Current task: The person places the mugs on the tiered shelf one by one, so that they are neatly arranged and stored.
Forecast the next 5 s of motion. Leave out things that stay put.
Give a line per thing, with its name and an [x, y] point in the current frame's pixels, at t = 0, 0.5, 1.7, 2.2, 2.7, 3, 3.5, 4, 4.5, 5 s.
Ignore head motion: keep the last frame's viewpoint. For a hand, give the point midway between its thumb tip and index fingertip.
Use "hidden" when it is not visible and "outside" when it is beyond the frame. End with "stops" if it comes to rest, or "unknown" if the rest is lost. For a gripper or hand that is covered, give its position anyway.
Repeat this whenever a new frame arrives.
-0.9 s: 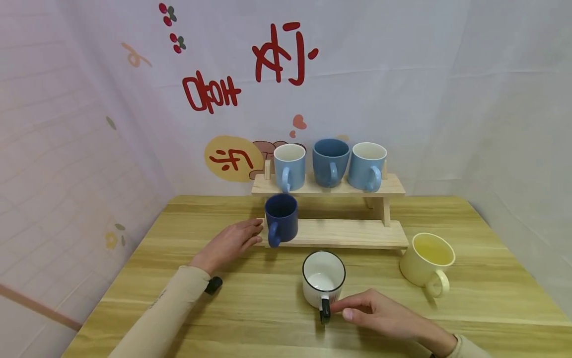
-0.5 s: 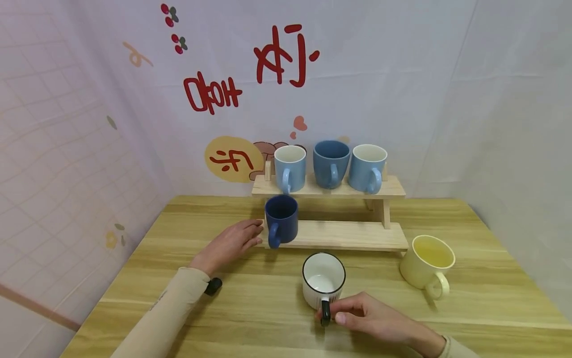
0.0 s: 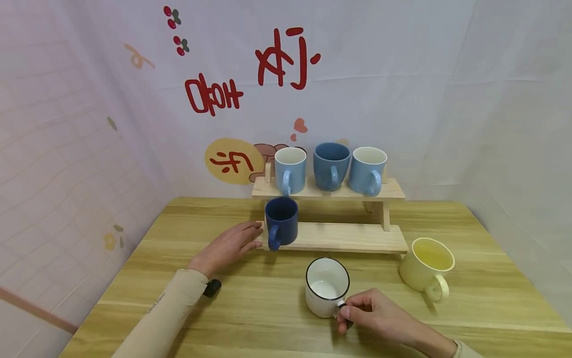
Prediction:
white mug with black rim and handle: [327, 288] [328, 269] [318, 222] stops
right hand: [343, 322] [346, 295] [317, 239] [313, 237] [316, 239] [332, 236] [372, 234] [419, 240] [463, 250] [463, 281]

